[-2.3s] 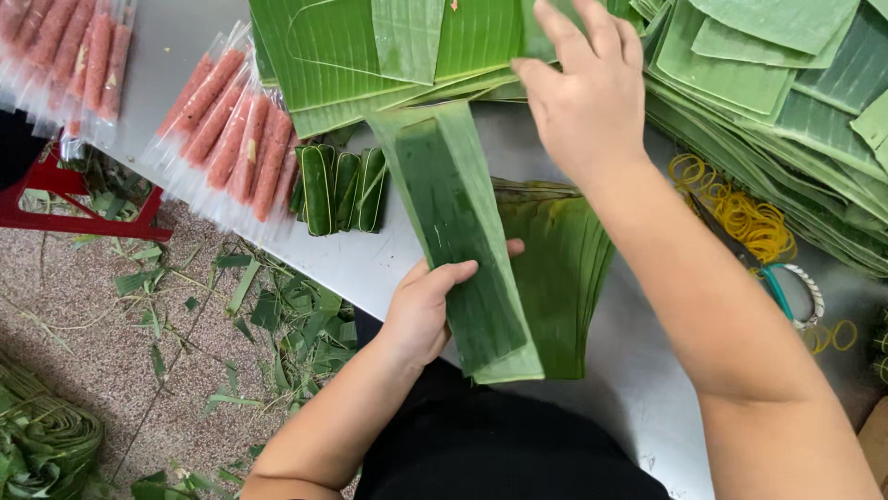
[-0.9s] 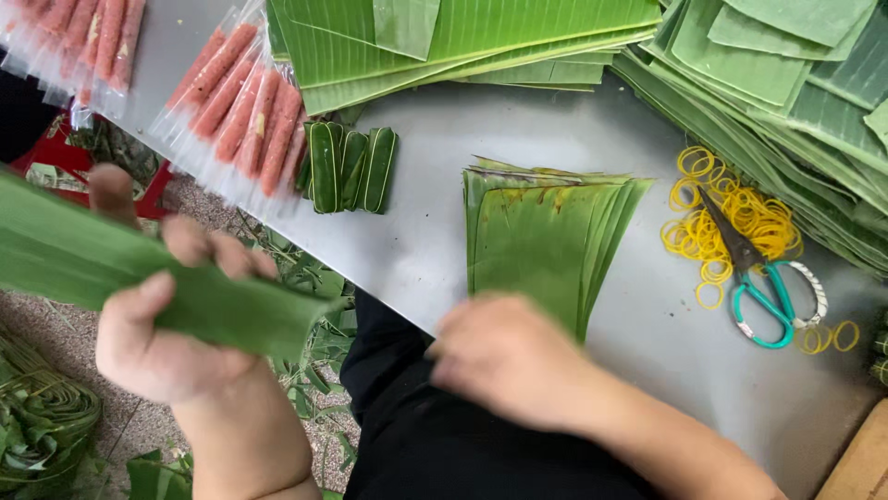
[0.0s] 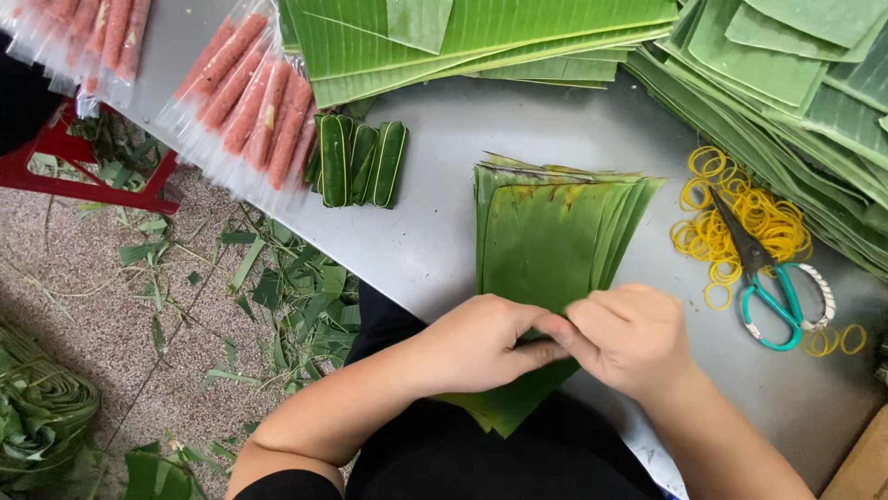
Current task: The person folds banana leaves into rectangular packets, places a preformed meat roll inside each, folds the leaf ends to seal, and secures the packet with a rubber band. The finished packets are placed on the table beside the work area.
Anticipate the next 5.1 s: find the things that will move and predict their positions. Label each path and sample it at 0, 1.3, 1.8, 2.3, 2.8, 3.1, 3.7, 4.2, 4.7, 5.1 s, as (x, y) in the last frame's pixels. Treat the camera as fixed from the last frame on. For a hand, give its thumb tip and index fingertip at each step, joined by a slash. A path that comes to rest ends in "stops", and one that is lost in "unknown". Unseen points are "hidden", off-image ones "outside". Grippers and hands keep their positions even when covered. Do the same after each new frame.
layered banana leaf pieces: (511, 382) (534, 266) (534, 263) (541, 269) (543, 260) (539, 250) (536, 281) (534, 281) hidden hidden
plastic-wrapped pink meat roll: hidden (493, 290) (526, 304) (539, 305) hidden hidden hidden hidden hidden hidden
yellow-streaked banana leaf wrapper: (538, 257) (538, 257) (538, 257) (538, 257) (538, 257) (538, 257) (545, 266) (543, 266) (548, 254) (542, 212)
left hand: (556, 358)/(546, 338) (489, 289)/(494, 270) (493, 296)/(478, 305) (521, 323)/(524, 296) (531, 291)/(529, 270) (528, 328)/(532, 307) (521, 309)/(527, 290) (531, 311)/(529, 285) (528, 286)/(536, 259) (527, 232)/(539, 172)
right hand: (552, 324)/(580, 318) (533, 332)/(528, 292) (560, 315)/(578, 331) (552, 328)/(560, 304) (554, 296)/(560, 272) (565, 290)/(558, 256) (547, 322)/(551, 294) (545, 314)/(545, 283) (549, 283)/(555, 250) (550, 236)/(557, 192)

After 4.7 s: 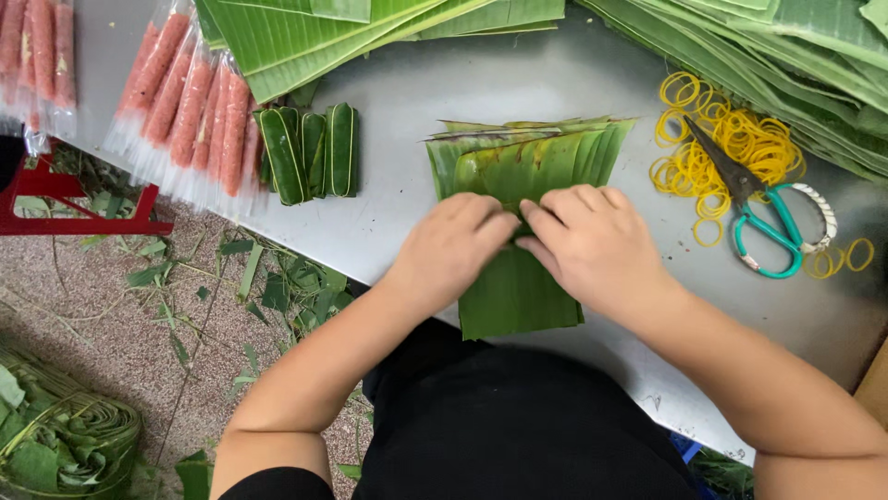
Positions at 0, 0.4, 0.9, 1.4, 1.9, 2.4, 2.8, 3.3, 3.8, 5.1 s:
yellow-streaked banana leaf wrapper: (516, 211) (505, 168) (506, 247) (527, 275) (519, 298) (494, 311) (542, 304) (540, 310) (526, 298) (481, 266)
left hand: (506, 247)/(508, 218) (498, 192)/(496, 126) (510, 272)/(516, 215) (509, 338)/(510, 203) (520, 334)/(526, 247) (507, 320)/(534, 269) (519, 341)/(551, 259) (541, 354)/(530, 257) (532, 359)/(509, 230) (529, 302)/(429, 216)
right hand: (526, 241)/(526, 206) (520, 192)/(517, 144) (528, 254)/(522, 188) (532, 331)/(522, 252) (514, 338)/(505, 290) (503, 343)/(483, 292) (561, 266)/(543, 257) (609, 194)/(605, 190) (704, 148)/(707, 149) (622, 261)/(546, 226)

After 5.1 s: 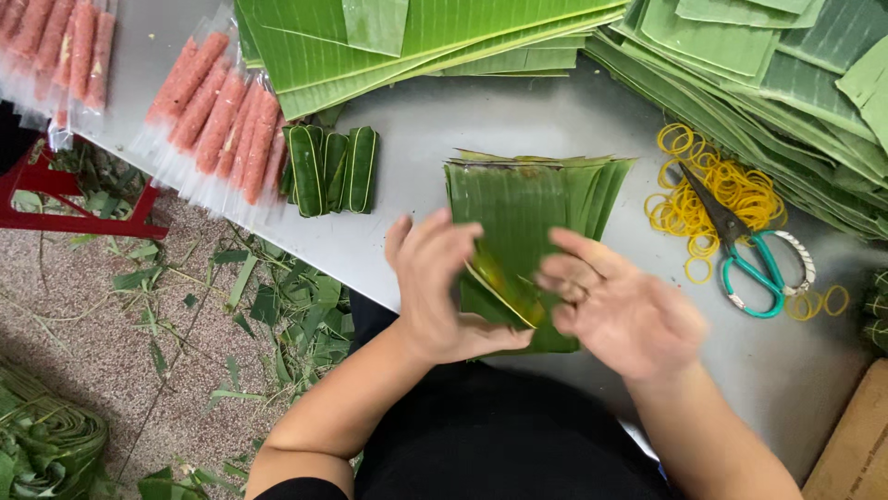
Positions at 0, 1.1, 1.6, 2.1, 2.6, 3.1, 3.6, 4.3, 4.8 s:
yellow-streaked banana leaf wrapper: (502, 289) (356, 215) (347, 201) (338, 188) stops
yellow rubber band: (499, 296) hidden hidden (333, 194) stops
pale banana leaf pieces: (375, 25) (375, 25) outside (394, 128) (208, 179) (548, 273) (547, 190) (482, 156) (563, 188)
narrow torn banana leaf strip: hidden hidden hidden hidden hidden hidden hidden (611, 191) (434, 188)
left hand: (540, 327)/(461, 237) (368, 270)/(354, 175) (357, 241)/(361, 193) (421, 164)/(439, 146) (233, 223)/(199, 113) (494, 347)/(537, 316) (571, 154)/(590, 153) (478, 93)/(495, 98) (558, 186)/(577, 158)
right hand: (632, 296)/(561, 257) (430, 114)/(442, 77) (389, 67)/(368, 20) (488, 305)/(471, 290) (671, 233)/(642, 225) (578, 260)/(561, 231) (588, 225)/(606, 184) (747, 164)/(740, 161) (566, 237)/(604, 180)

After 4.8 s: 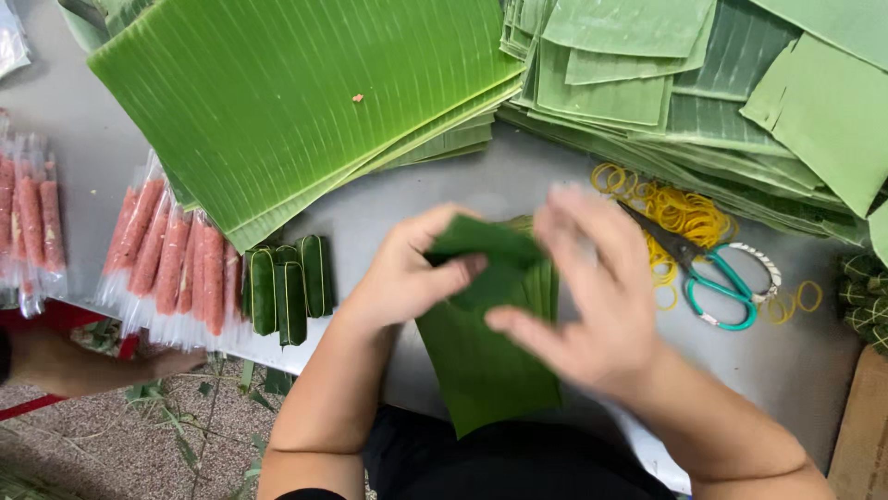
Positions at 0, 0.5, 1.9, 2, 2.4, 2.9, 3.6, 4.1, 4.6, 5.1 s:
pale banana leaf pieces: (486, 261) (537, 303) (482, 271) (482, 273) (488, 269) (482, 280) (481, 278) (477, 249) (470, 326) (482, 315)
narrow torn banana leaf strip: (382, 274) (176, 331) stops
plastic-wrapped pink meat roll: hidden hidden (108, 248) (106, 293) (467, 314) (476, 319) hidden hidden hidden hidden
green banana leaf wrapper: (486, 340) (486, 340) (486, 340) (486, 340) (486, 340) (486, 340) (486, 340) (486, 340) (489, 287) (479, 278)
left hand: (478, 263)/(488, 233) (440, 359)/(417, 331) (126, 267)/(109, 265) (159, 295)/(139, 284) (426, 314)/(438, 302) (461, 341)/(448, 318) (472, 323)/(463, 299) (468, 271)/(459, 259) (472, 397)/(473, 384) (472, 312)/(465, 302)
right hand: (487, 323)/(504, 266) (578, 295)/(565, 277) (484, 359)/(458, 317) (475, 369)/(459, 316) (515, 320)/(515, 322) (495, 353)/(498, 327) (496, 323)/(492, 298) (491, 277)/(479, 257) (502, 348)/(488, 321) (498, 336)/(499, 303)

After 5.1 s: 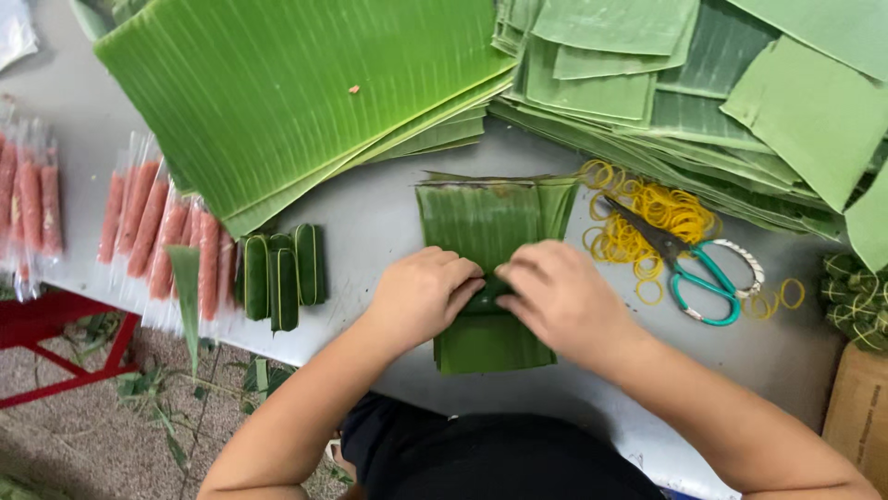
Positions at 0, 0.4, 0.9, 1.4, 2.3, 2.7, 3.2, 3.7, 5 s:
green banana leaf wrapper: (488, 257) (495, 261) (499, 240) (487, 213) (506, 215) (522, 216) (515, 251) (511, 256) (470, 324)
left hand: (480, 288)/(473, 277) (492, 306)/(486, 281) (484, 278)/(480, 253) (474, 240)/(476, 187) (509, 241)/(500, 174) (517, 287)/(504, 172) (507, 273)/(524, 235) (522, 272)/(547, 228) (487, 371)/(458, 265)
right hand: (504, 313)/(507, 279) (507, 310)/(505, 280) (513, 277)/(505, 246) (494, 243)/(493, 202) (498, 282)/(491, 206) (532, 282)/(513, 207) (511, 273)/(499, 250) (503, 286)/(506, 247) (620, 179)/(627, 181)

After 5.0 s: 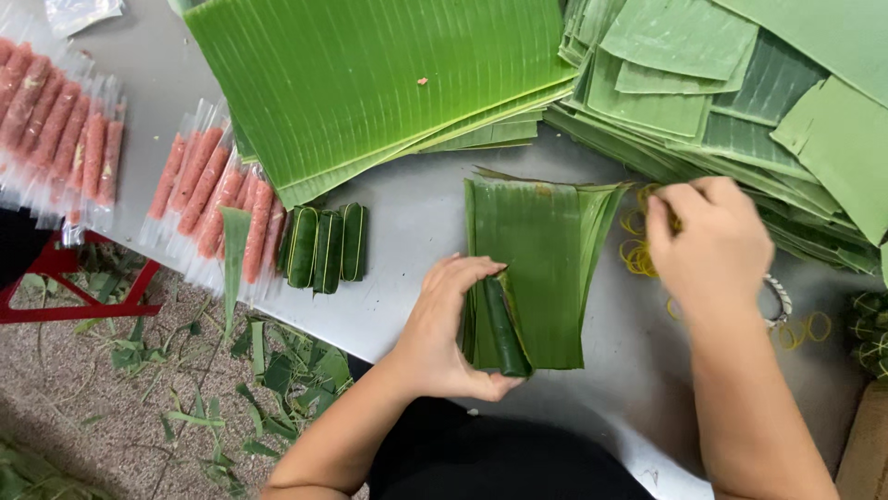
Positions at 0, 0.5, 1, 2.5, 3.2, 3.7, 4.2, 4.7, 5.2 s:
green banana leaf wrapper: (505, 325) (518, 367) (475, 312) hidden (336, 282) (336, 282) (336, 282) (336, 282) hidden
yellow rubber band: hidden (558, 297) (460, 325) hidden (346, 284) (346, 284) hidden hidden hidden
large banana leaf sheet: (382, 81) (382, 81) (382, 81) (382, 81) (366, 90) (474, 24) (436, 96) (408, 101) (425, 88)
left hand: (512, 375)/(494, 267) (509, 417)/(513, 291) (461, 345)/(489, 256) (394, 323)/(389, 258) (192, 296)/(178, 294) (386, 330)/(392, 282) (364, 157)/(370, 126) (352, 152)/(366, 125) (378, 176)/(400, 190)
right hand: (652, 200)/(659, 202) (547, 314)/(534, 310) (498, 372)/(503, 355) (429, 102)/(432, 90) (403, 153)/(399, 121) outside (533, 92)/(501, 90) (520, 50)/(490, 55) (567, 34)/(546, 31)

